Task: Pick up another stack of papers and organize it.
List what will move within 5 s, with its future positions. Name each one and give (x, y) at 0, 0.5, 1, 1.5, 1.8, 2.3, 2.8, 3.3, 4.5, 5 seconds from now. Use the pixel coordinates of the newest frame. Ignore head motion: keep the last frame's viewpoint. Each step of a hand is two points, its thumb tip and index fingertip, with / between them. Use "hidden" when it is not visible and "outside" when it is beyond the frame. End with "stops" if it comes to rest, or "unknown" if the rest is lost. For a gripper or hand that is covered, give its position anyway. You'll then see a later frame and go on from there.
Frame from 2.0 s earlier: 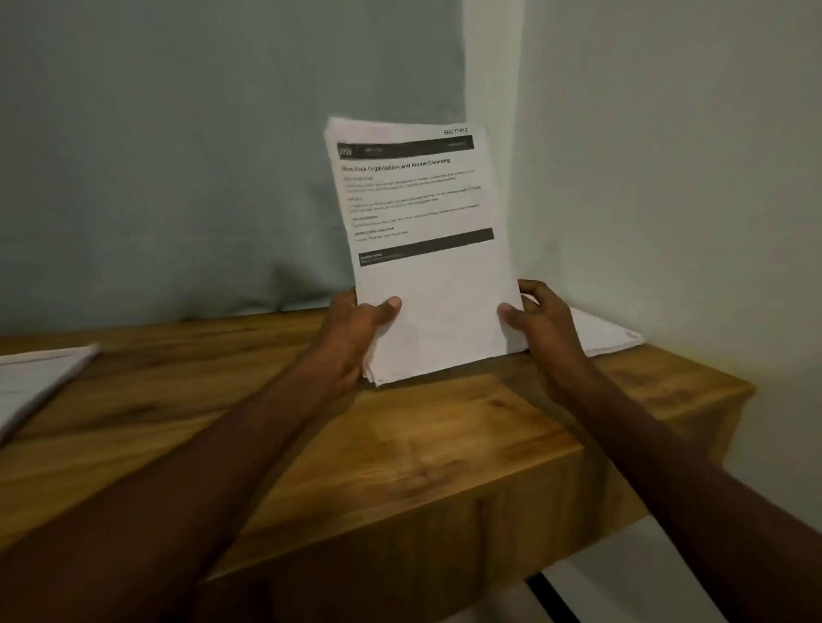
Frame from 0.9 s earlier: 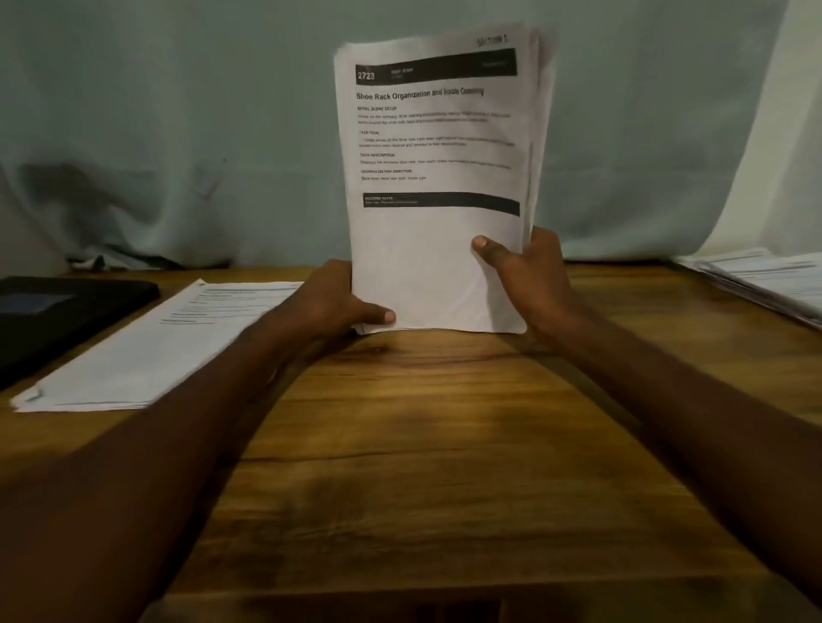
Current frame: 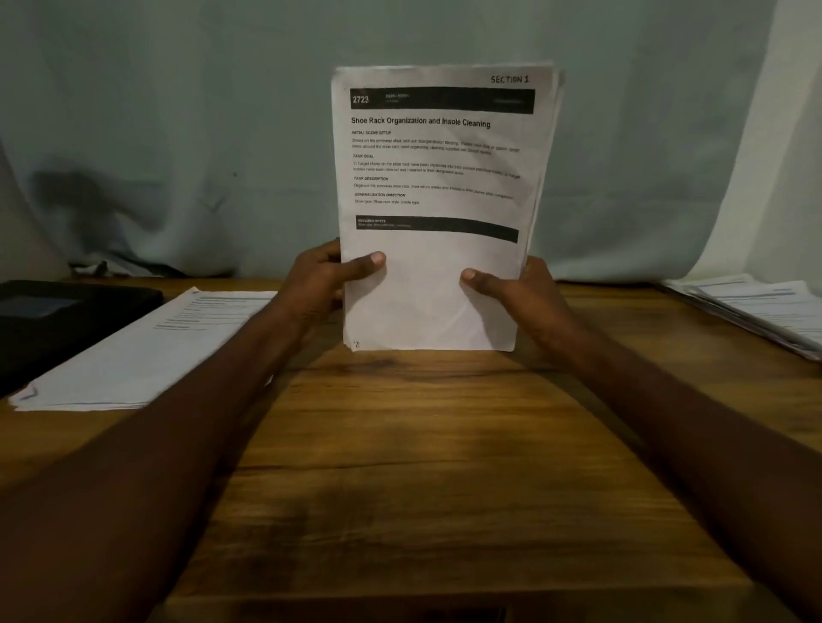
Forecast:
printed paper stack with black bands: (439, 216) (449, 204) (437, 210) (436, 206) (442, 203) (443, 216) (449, 210) (446, 212) (437, 190) (431, 214)
left hand: (381, 261)/(377, 246) (407, 263)/(390, 245) (415, 275)/(384, 256) (406, 263)/(389, 248) (411, 261)/(382, 251) (404, 278)/(380, 275) (405, 281)/(380, 282) (403, 284)/(377, 287) (407, 294)/(375, 277) (405, 310)/(366, 299)
right hand: (467, 267)/(488, 250) (471, 261)/(487, 256) (469, 284)/(485, 269) (475, 280)/(486, 267) (475, 278)/(488, 261) (464, 297)/(479, 283) (471, 315)/(480, 291) (466, 324)/(472, 299) (462, 309)/(478, 288) (457, 335)/(473, 308)

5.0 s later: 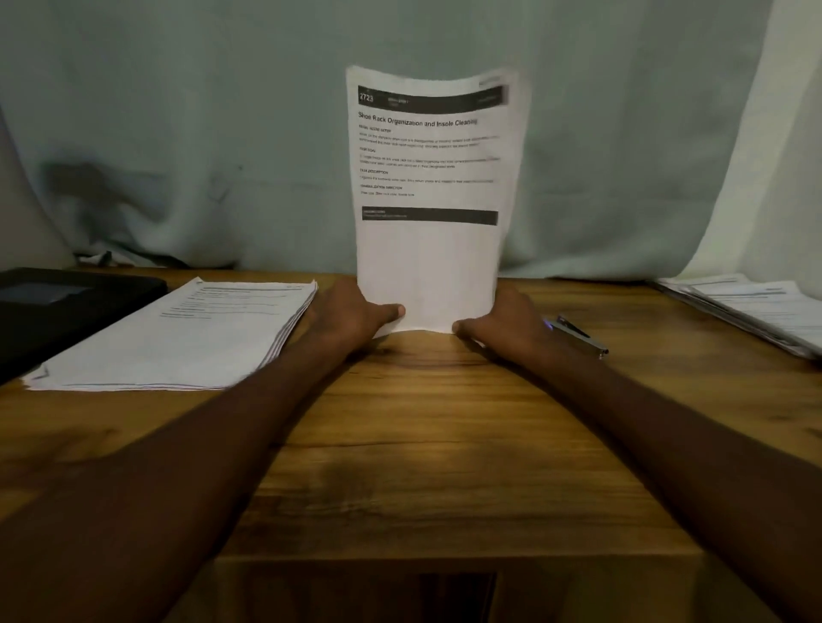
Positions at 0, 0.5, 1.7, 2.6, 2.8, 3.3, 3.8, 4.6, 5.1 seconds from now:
printed paper stack with black bands: (432, 209) (467, 197) (420, 267) (431, 240) (426, 249) (421, 241) (429, 225) (417, 228) (425, 236)
left hand: (405, 302)/(367, 291) (397, 270)/(377, 264) (359, 260)/(344, 239) (371, 233)/(350, 221) (372, 247)/(345, 239) (378, 243)/(349, 239) (372, 245)/(345, 232) (360, 247)/(332, 236) (372, 263)/(337, 250)
right hand: (456, 327)/(472, 302) (473, 270)/(475, 263) (510, 266)/(498, 259) (483, 267)/(494, 246) (475, 282)/(491, 270) (473, 290)/(483, 265) (483, 273)/(496, 255) (474, 298)/(492, 271) (474, 313)/(487, 281)

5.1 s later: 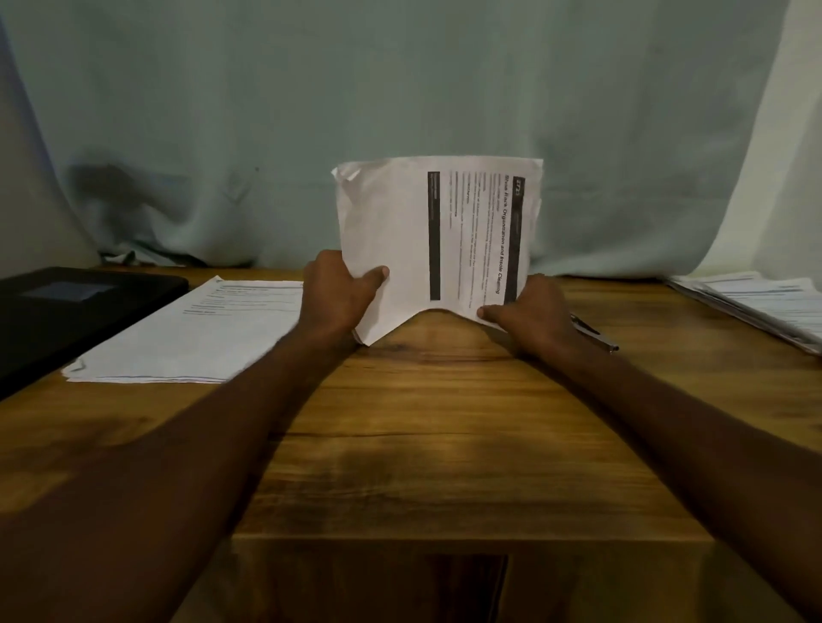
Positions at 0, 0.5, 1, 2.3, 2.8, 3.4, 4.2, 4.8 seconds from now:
printed paper stack with black bands: (435, 238) (420, 206) (467, 252) (469, 267) (438, 333) (428, 296) (445, 214) (453, 206)
left hand: (385, 264)/(351, 252) (384, 261)/(358, 248) (383, 250)/(374, 250) (313, 239)/(325, 256) (386, 279)/(389, 273) (365, 244)/(367, 234) (401, 235)/(395, 217) (408, 238)/(389, 219)
right hand: (484, 313)/(496, 282) (504, 245)/(492, 253) (497, 266)/(495, 252) (505, 275)/(495, 256) (484, 269)/(466, 275) (466, 299)/(457, 280) (469, 251)/(486, 230) (466, 265)/(478, 245)

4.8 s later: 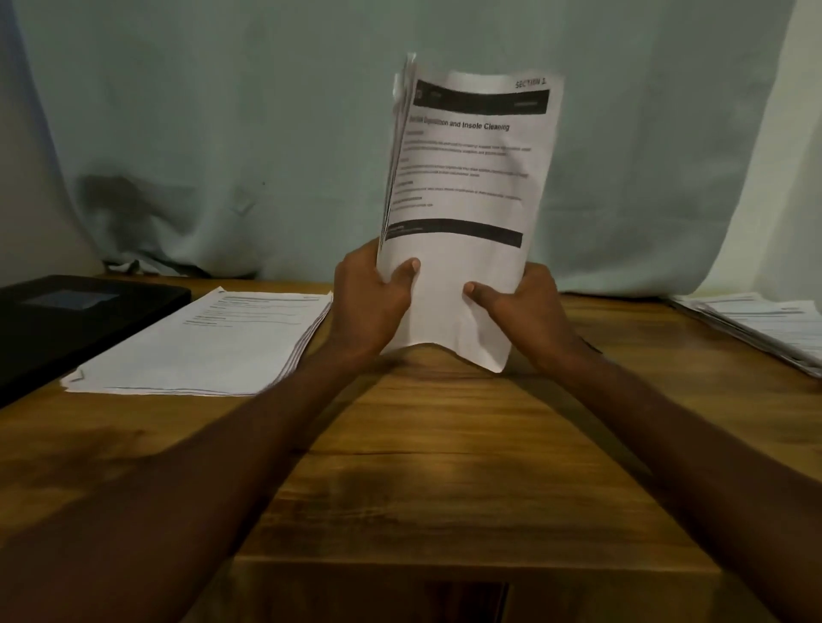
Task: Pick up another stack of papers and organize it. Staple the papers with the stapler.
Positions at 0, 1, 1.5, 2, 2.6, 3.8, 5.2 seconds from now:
printed paper stack with black bands: (459, 222) (443, 345) (441, 359) (442, 357) (449, 361) (431, 380) (469, 426)
small blue and metal stapler: hidden hidden hidden hidden hidden (594, 360) (495, 300)
left hand: (413, 253)/(394, 234) (362, 269)/(363, 278) (348, 270)/(342, 281) (374, 275)/(377, 289) (372, 284)/(370, 290) (404, 317)/(399, 309) (464, 337)/(448, 323)
right hand: (470, 282)/(482, 261) (473, 320)/(459, 301) (465, 327)/(447, 305) (470, 315)/(453, 308) (481, 306)/(466, 302) (555, 357)/(569, 314) (463, 316)/(467, 310)

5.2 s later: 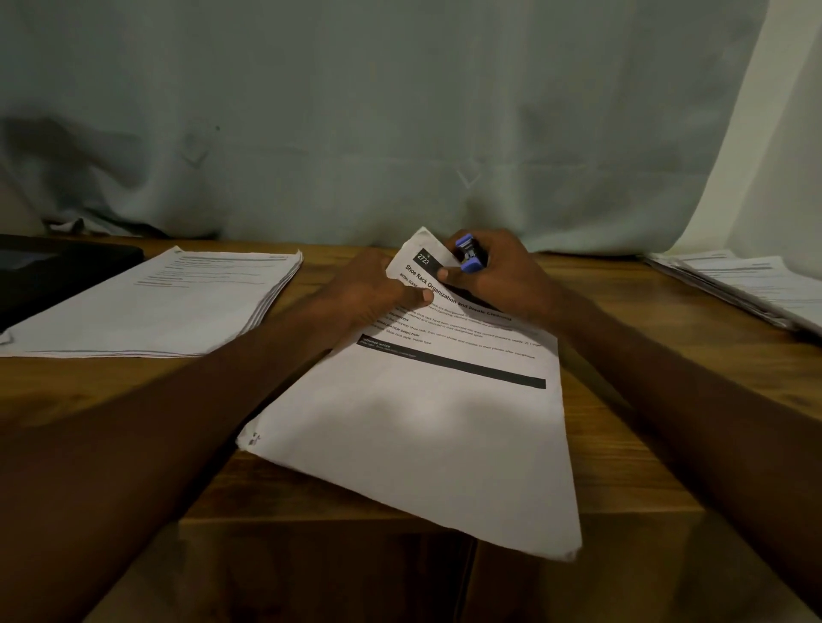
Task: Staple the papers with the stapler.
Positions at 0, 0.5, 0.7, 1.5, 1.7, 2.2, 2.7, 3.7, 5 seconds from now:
printed paper stack with black bands: (443, 383) (443, 383) (445, 384) (444, 391) (444, 390) (446, 391) (450, 389) (421, 372) (440, 270)
small blue and metal stapler: (470, 253) (470, 249) (469, 252) (468, 259) (466, 263) (457, 265) (455, 263) (495, 245) hidden
left hand: (437, 292)/(420, 277) (424, 266)/(426, 260) (423, 268)/(423, 262) (424, 279)/(428, 266) (423, 275)/(424, 265) (424, 272)/(424, 260) (429, 267)/(409, 261) (390, 259)/(382, 261) (397, 260)/(392, 254)
right hand: (437, 270)/(441, 264) (435, 267)/(440, 260) (436, 271)/(437, 263) (447, 282)/(440, 246) (443, 287)/(439, 253) (439, 286)/(434, 259) (433, 282)/(432, 257) (477, 248)/(489, 242) (491, 218)/(487, 213)

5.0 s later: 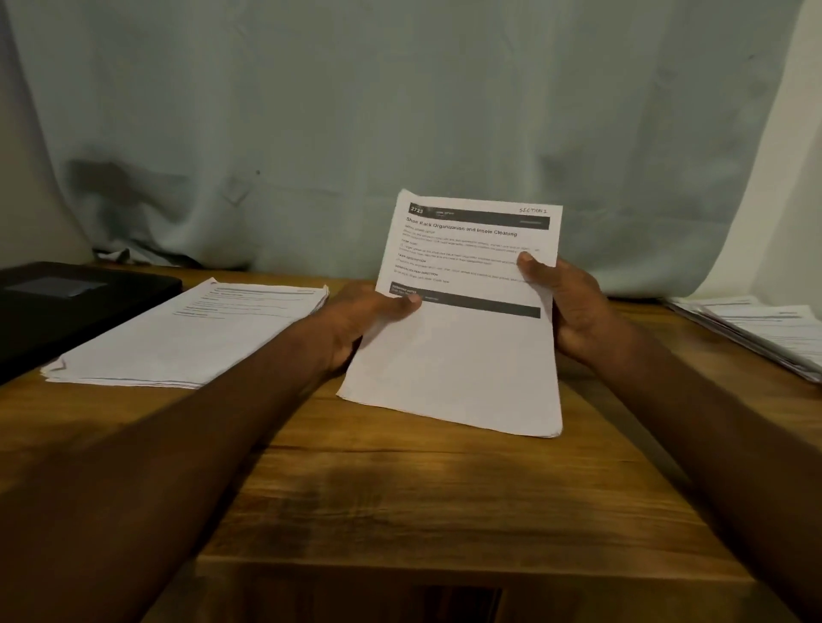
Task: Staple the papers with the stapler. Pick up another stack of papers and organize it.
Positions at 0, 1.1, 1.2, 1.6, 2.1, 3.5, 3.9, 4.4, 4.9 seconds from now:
printed paper stack with black bands: (462, 312) (445, 231) (436, 254) (434, 276) (289, 274) (209, 330) (206, 331) (204, 332) (236, 331)
left hand: (422, 302)/(416, 295) (406, 264)/(387, 253) (404, 278)/(388, 269) (386, 277)/(376, 274) (207, 281)/(200, 259) (116, 341)/(128, 325) (116, 324)/(115, 314) (112, 328)/(112, 316) (234, 300)/(221, 232)
right hand: (513, 264)/(508, 258) (470, 288)/(486, 269) (462, 299)/(476, 285) (484, 301)/(481, 296) (358, 297)/(357, 291) (297, 329)/(296, 327) (308, 330)/(304, 317) (304, 324)/(297, 332) (282, 293)/(296, 232)

